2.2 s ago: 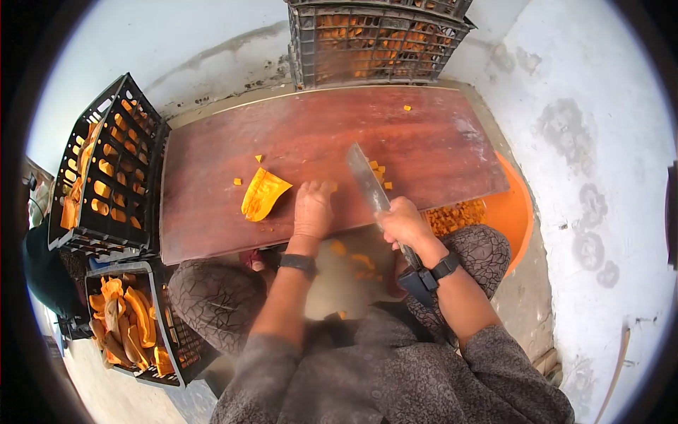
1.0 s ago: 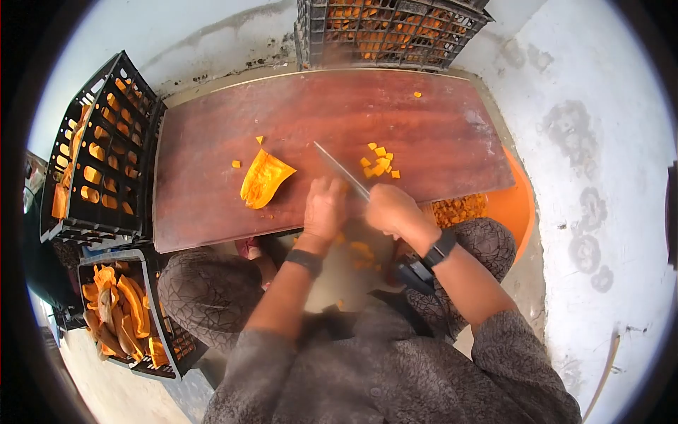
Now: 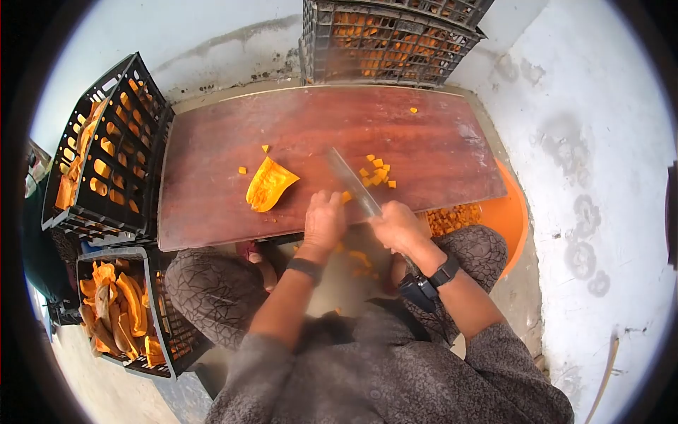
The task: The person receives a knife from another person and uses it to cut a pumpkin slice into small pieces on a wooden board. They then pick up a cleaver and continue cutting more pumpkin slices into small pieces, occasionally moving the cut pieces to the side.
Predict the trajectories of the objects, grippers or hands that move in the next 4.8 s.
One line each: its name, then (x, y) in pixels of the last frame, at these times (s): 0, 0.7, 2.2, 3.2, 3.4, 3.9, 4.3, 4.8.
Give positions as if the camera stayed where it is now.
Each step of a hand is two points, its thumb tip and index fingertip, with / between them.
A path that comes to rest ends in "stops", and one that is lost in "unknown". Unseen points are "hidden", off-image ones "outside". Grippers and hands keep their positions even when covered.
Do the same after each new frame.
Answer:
steel cleaver: (354, 182) (355, 172) (358, 176) (352, 175) (360, 173) (377, 171) (361, 176) (355, 178)
large pumpkin chunk: (270, 184) (270, 184) (270, 184) (270, 184) (270, 184) (270, 184) (271, 182) (303, 194)
left hand: (339, 209)/(340, 198) (345, 214)/(345, 199) (340, 214)/(343, 208) (339, 211)/(347, 203) (333, 202)/(338, 193) (191, 154)/(200, 152) (260, 190)/(253, 178) (286, 199)/(281, 184)
right hand: (373, 220)/(380, 227) (368, 212)/(371, 221) (371, 210)/(378, 223) (374, 215)/(373, 223) (377, 206)/(383, 220) (387, 202)/(393, 211) (375, 208)/(382, 222) (369, 210)/(378, 224)

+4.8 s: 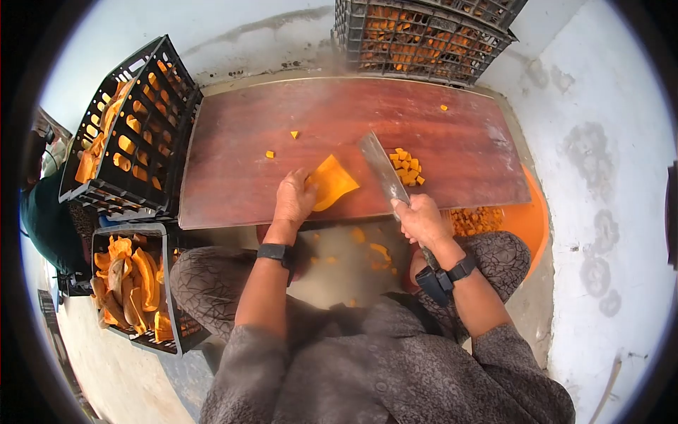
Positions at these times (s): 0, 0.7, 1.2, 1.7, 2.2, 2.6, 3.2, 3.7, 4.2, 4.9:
steel cleaver: (383, 170) (364, 169) (365, 174) (364, 177) (364, 172) (365, 171) (364, 173) (363, 176) (358, 176) (339, 163)
left hand: (312, 186)/(309, 170) (327, 188)/(319, 169) (319, 186)/(320, 169) (347, 201)/(334, 170) (347, 198)/(334, 176) (346, 194)/(334, 180) (344, 191)/(333, 181) (345, 192)/(332, 183) (345, 191)/(331, 176) (344, 189)/(330, 174)
right hand: (394, 203)/(402, 217) (378, 203)/(385, 215) (379, 210)/(387, 219) (382, 209)/(393, 215) (382, 205)/(391, 213) (380, 206)/(392, 214) (380, 208)/(396, 211) (383, 211)/(392, 214) (377, 207)/(391, 212) (366, 192)/(374, 191)

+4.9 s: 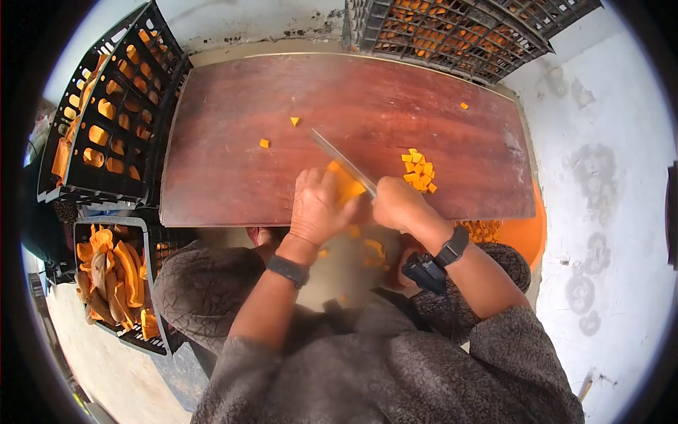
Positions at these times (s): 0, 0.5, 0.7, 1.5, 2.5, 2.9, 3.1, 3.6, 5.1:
steel cleaver: (346, 163) (343, 160) (342, 159) (351, 164) (353, 167) (350, 159) (358, 161) (376, 170) (353, 168)
right hand: (376, 202)/(384, 199) (385, 201)/(387, 201) (385, 200)/(384, 200) (391, 209)/(394, 217) (396, 211)/(398, 216) (387, 201)/(386, 207) (389, 206)/(392, 213) (396, 223)/(405, 225) (385, 213)/(391, 209)

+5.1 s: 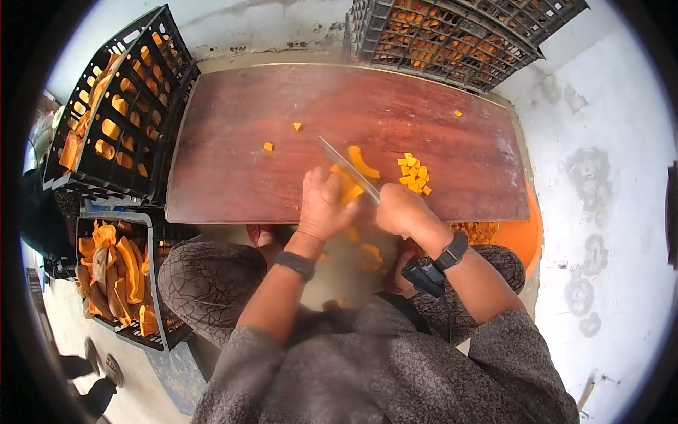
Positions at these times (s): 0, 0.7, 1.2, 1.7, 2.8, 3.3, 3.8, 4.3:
steel cleaver: (351, 170) (343, 164) (342, 158) (368, 148) (358, 178) (346, 166) (339, 160) (337, 155)
right hand: (381, 211)/(387, 209) (372, 207)/(378, 208) (376, 197)/(376, 196) (388, 192)/(396, 196) (381, 216)/(386, 218) (377, 205)/(378, 203) (373, 199)/(376, 202) (372, 192)/(372, 196)

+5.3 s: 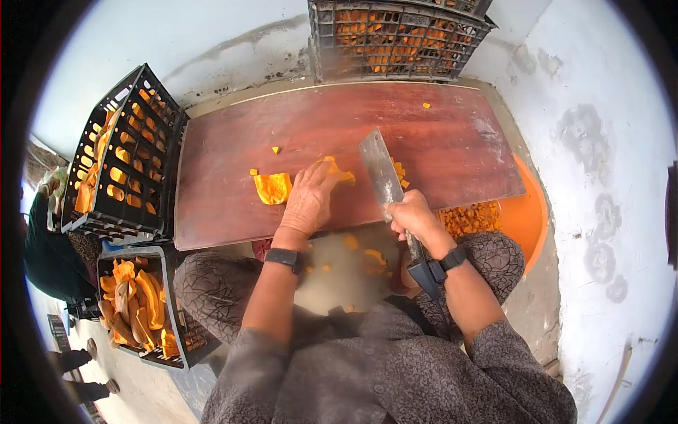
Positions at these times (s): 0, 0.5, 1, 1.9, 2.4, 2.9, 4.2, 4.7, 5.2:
steel cleaver: (381, 170) (379, 169) (374, 174) (378, 174) (374, 176) (373, 184) (376, 171) (368, 182) (357, 172)
curved pumpkin strip: (337, 172) (334, 166) (338, 170) (311, 165) stops
thin pumpkin strip: hidden (345, 168) (354, 186) (355, 183) (363, 190) stops
left hand: (325, 191)/(335, 175) (335, 188)/(337, 169) (338, 195)/(346, 187) (340, 193)/(342, 187) (352, 200)/(354, 190) (350, 205)/(354, 197) stops
right hand: (386, 205)/(391, 216) (387, 201)/(395, 212) (388, 207)/(397, 213) (389, 207)/(398, 213) (387, 213)/(399, 216) (388, 219)/(401, 223) (389, 206)/(396, 221) (387, 218)/(397, 222) (382, 208)/(385, 215)

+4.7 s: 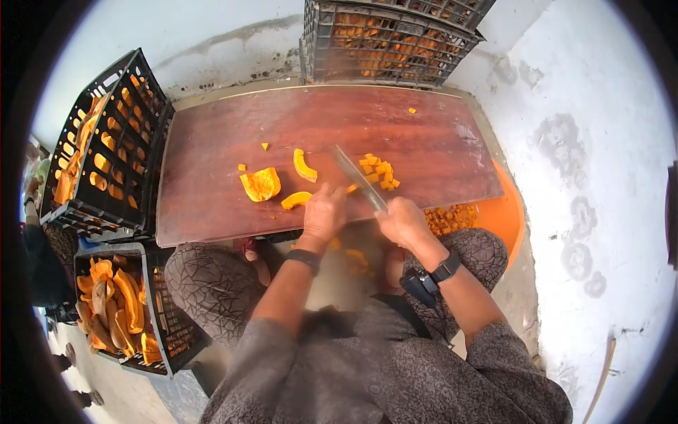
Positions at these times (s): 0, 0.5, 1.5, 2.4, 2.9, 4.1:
steel cleaver: (360, 179) (349, 169) (356, 176) (349, 170) (355, 174) (343, 179)
right hand: (379, 214)/(387, 218) (373, 205)/(376, 212) (373, 212)/(383, 218) (368, 208)/(371, 215) (373, 206)/(383, 218) (367, 218)/(371, 225)

